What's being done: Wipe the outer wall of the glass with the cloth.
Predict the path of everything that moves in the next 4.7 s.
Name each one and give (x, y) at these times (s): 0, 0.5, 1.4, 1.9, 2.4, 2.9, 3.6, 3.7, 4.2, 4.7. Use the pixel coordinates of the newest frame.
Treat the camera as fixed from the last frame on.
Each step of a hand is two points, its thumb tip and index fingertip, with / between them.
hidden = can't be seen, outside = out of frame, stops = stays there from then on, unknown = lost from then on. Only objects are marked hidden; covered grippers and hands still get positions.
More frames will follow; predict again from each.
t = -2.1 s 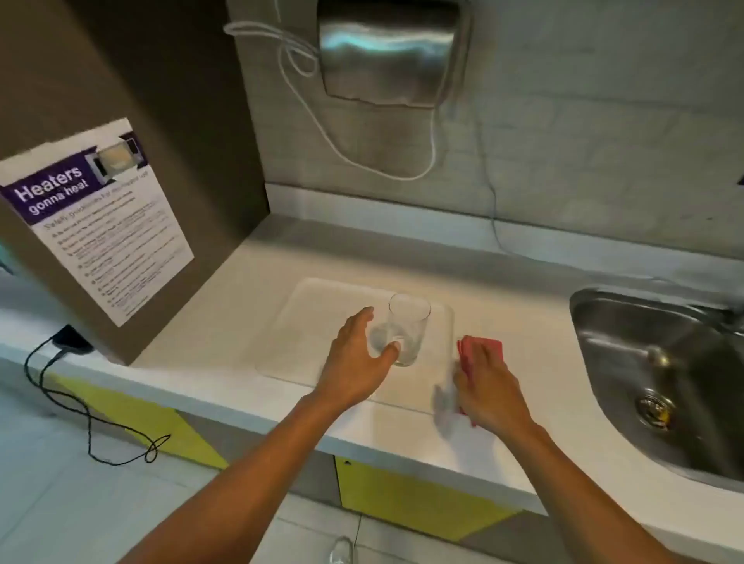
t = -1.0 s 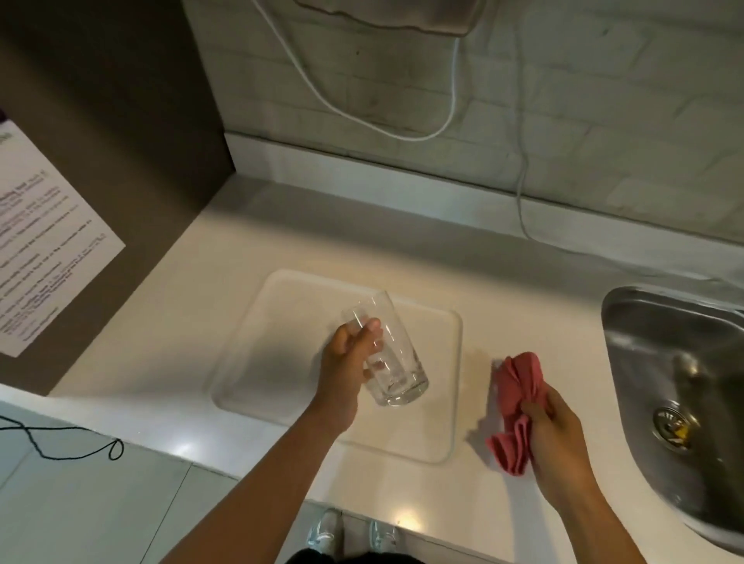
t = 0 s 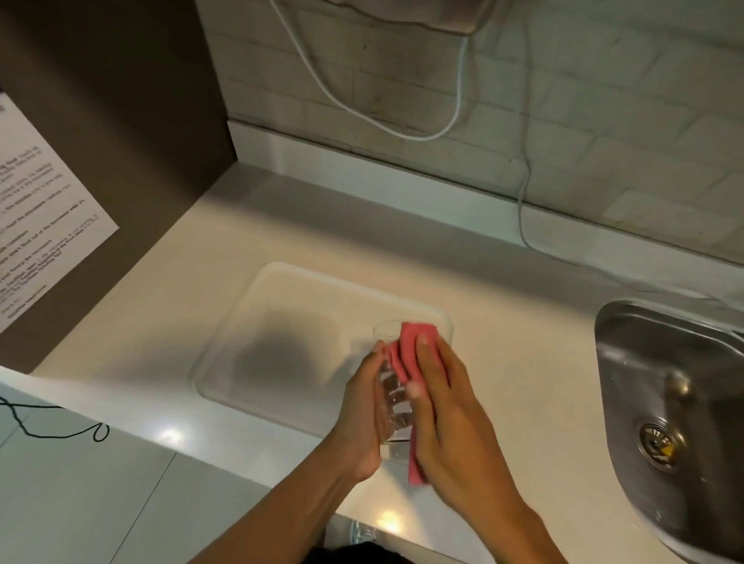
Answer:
clear drinking glass: (398, 390) (397, 388) (392, 409) (395, 402) (388, 394) (386, 385) (374, 368) (381, 379) (377, 393) (368, 381)
pink cloth: (416, 372) (409, 362) (401, 405) (416, 353) (404, 372) (396, 394) (393, 420) (403, 403) (393, 394) (379, 418)
left hand: (379, 340)/(417, 351) (380, 348)/(416, 366) (374, 361)/(413, 376) (368, 352)/(418, 367) (359, 341)/(405, 353) (359, 337)/(406, 353) (346, 323)/(386, 348) (355, 337)/(399, 358) (349, 348)/(399, 365) (342, 337)/(388, 359)
right hand: (416, 386)/(422, 330) (414, 379)/(412, 329) (402, 428)/(387, 384) (421, 372)/(419, 325) (404, 401)/(397, 343) (398, 423)/(384, 374) (397, 456)/(385, 398) (408, 423)/(402, 371) (392, 428)/(385, 364) (373, 453)/(362, 395)

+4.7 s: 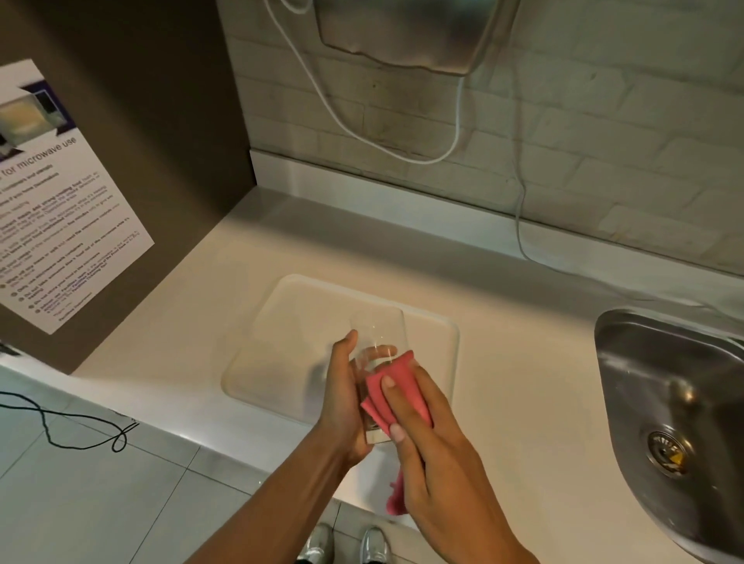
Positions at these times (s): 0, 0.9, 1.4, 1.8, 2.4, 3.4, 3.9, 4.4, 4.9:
clear drinking glass: (382, 374) (383, 394) (400, 429) (401, 405) (388, 393) (390, 392) (374, 373) (375, 377) (386, 386)
pink cloth: (395, 398) (396, 393) (428, 383) (424, 354) (398, 388) (396, 355) (389, 403) (399, 400) (404, 379)
left hand: (359, 333)/(400, 356) (379, 349)/(406, 358) (380, 368)/(425, 387) (371, 351)/(423, 370) (359, 344)/(407, 363) (358, 339)/(412, 356) (344, 322)/(392, 351) (350, 327)/(400, 358) (359, 335)/(409, 361)
right hand: (391, 427)/(381, 374) (390, 424)/(385, 366) (422, 395)/(429, 344) (418, 367)/(424, 320) (393, 409)/(388, 358) (393, 379)/(386, 328) (383, 425)/(376, 374) (401, 406)/(395, 358) (401, 396)/(398, 345)

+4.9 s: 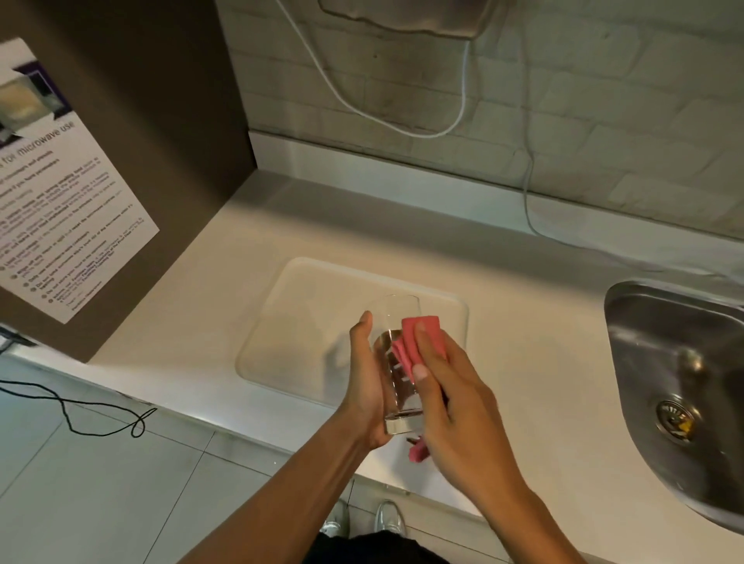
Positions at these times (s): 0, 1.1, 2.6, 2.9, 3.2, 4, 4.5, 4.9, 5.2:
clear drinking glass: (400, 363) (412, 387) (403, 377) (414, 382) (417, 387) (409, 373) (393, 374) (385, 371) (391, 368)
pink cloth: (420, 354) (420, 324) (411, 349) (428, 325) (429, 333) (420, 323) (406, 368) (403, 380) (401, 346)
left hand: (372, 313)/(422, 338) (384, 332)/(429, 342) (369, 317)/(423, 337) (386, 318)/(433, 332) (386, 326)/(436, 340) (374, 316)/(430, 340) (357, 323)/(408, 342) (351, 317)/(397, 345) (355, 317)/(406, 339)
right hand: (417, 371)/(412, 320) (416, 348)/(416, 300) (405, 375)/(394, 329) (420, 347)/(414, 301) (425, 352)/(420, 305) (423, 335)/(418, 291) (403, 388)/(394, 339) (400, 399)/(392, 349) (402, 366)/(395, 320)

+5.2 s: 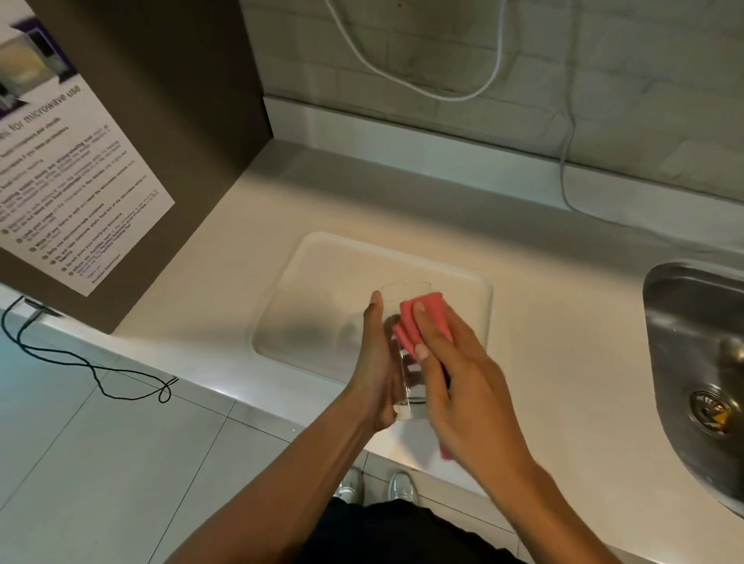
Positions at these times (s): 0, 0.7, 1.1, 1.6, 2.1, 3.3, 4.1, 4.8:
clear drinking glass: (409, 350) (425, 364) (411, 348) (395, 325) (414, 358) (407, 347) (420, 345) (420, 343)
pink cloth: (422, 330) (435, 311) (433, 340) (426, 378) (431, 351) (425, 336) (443, 341) (439, 358)
left hand: (373, 297)/(426, 321) (391, 305)/(445, 330) (370, 293)/(422, 321) (359, 286)/(408, 316) (375, 306)/(434, 328) (373, 297)/(429, 313) (399, 290)/(436, 310) (394, 281)/(432, 314)
right hand: (421, 350)/(415, 302) (435, 328)/(428, 285) (434, 347)/(427, 304) (423, 404)/(411, 356) (431, 367)/(418, 323) (421, 354)/(412, 307) (438, 355)/(435, 307) (431, 370)/(425, 317)

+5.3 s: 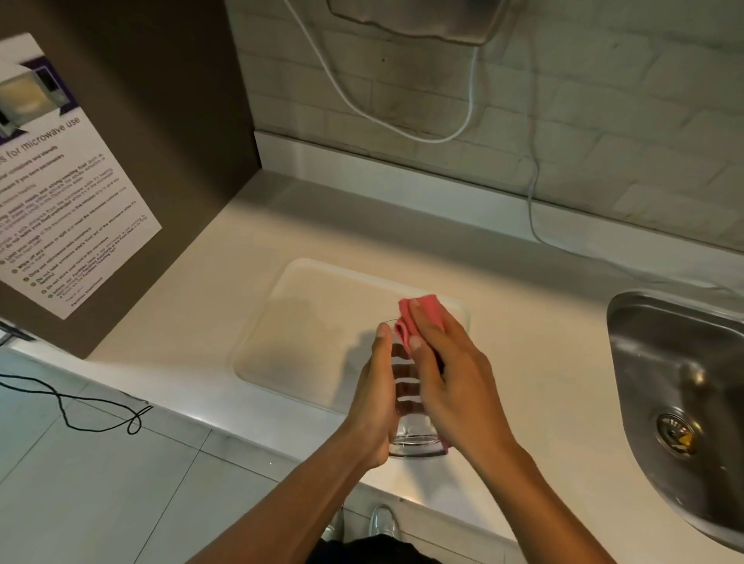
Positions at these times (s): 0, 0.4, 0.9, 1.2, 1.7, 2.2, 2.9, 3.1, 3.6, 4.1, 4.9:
clear drinking glass: (413, 385) (403, 381) (379, 357) (385, 368) (378, 348) (385, 347) (376, 339) (400, 360) (387, 351) (392, 350) (415, 379)
pink cloth: (421, 326) (408, 327) (391, 361) (388, 325) (399, 369) (406, 353) (407, 386) (409, 330) (400, 363) (415, 367) (432, 318)
left hand: (382, 327)/(427, 340) (368, 325)/(419, 333) (347, 307)/(400, 332) (362, 312)/(416, 323) (341, 298)/(392, 322) (347, 301)/(401, 323) (335, 291)/(382, 316) (361, 304)/(419, 327) (346, 302)/(398, 324) (366, 298)/(409, 342) (393, 311)/(440, 329)
right hand: (415, 342)/(406, 301) (404, 342)/(399, 300) (384, 386)/(372, 337) (389, 351)/(379, 305) (394, 381)/(386, 333) (407, 362)/(398, 319) (404, 397)/(393, 351) (404, 348)/(397, 303) (391, 383)/(380, 336) (411, 389)/(408, 336) (423, 335)/(427, 288)

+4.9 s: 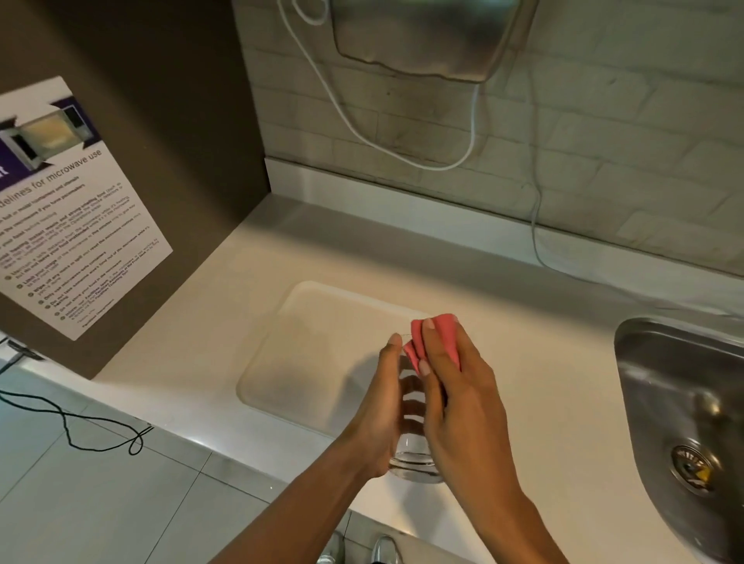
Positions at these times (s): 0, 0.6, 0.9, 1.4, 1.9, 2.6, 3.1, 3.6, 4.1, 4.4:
clear drinking glass: (417, 407) (402, 389) (398, 385) (403, 393) (409, 402) (406, 397) (397, 376) (394, 368) (405, 382) (410, 376)
pink cloth: (434, 347) (422, 402) (413, 392) (422, 382) (420, 344) (425, 363) (406, 373) (420, 409) (423, 368) (433, 365)
left hand: (395, 337)/(442, 356) (364, 327)/(419, 355) (358, 325)/(422, 350) (363, 333)/(425, 348) (370, 338)/(430, 355) (368, 335)/(431, 353) (358, 320)/(420, 342) (355, 315)/(419, 345) (371, 323)/(433, 356) (395, 315)/(438, 348)
right hand: (425, 364)/(429, 316) (418, 402)/(414, 355) (401, 409)/(393, 359) (413, 380)/(410, 332) (415, 350)/(413, 304) (424, 364)/(419, 321) (400, 392)/(390, 344) (422, 402)/(414, 356) (421, 377)/(407, 337) (431, 358)/(446, 310)

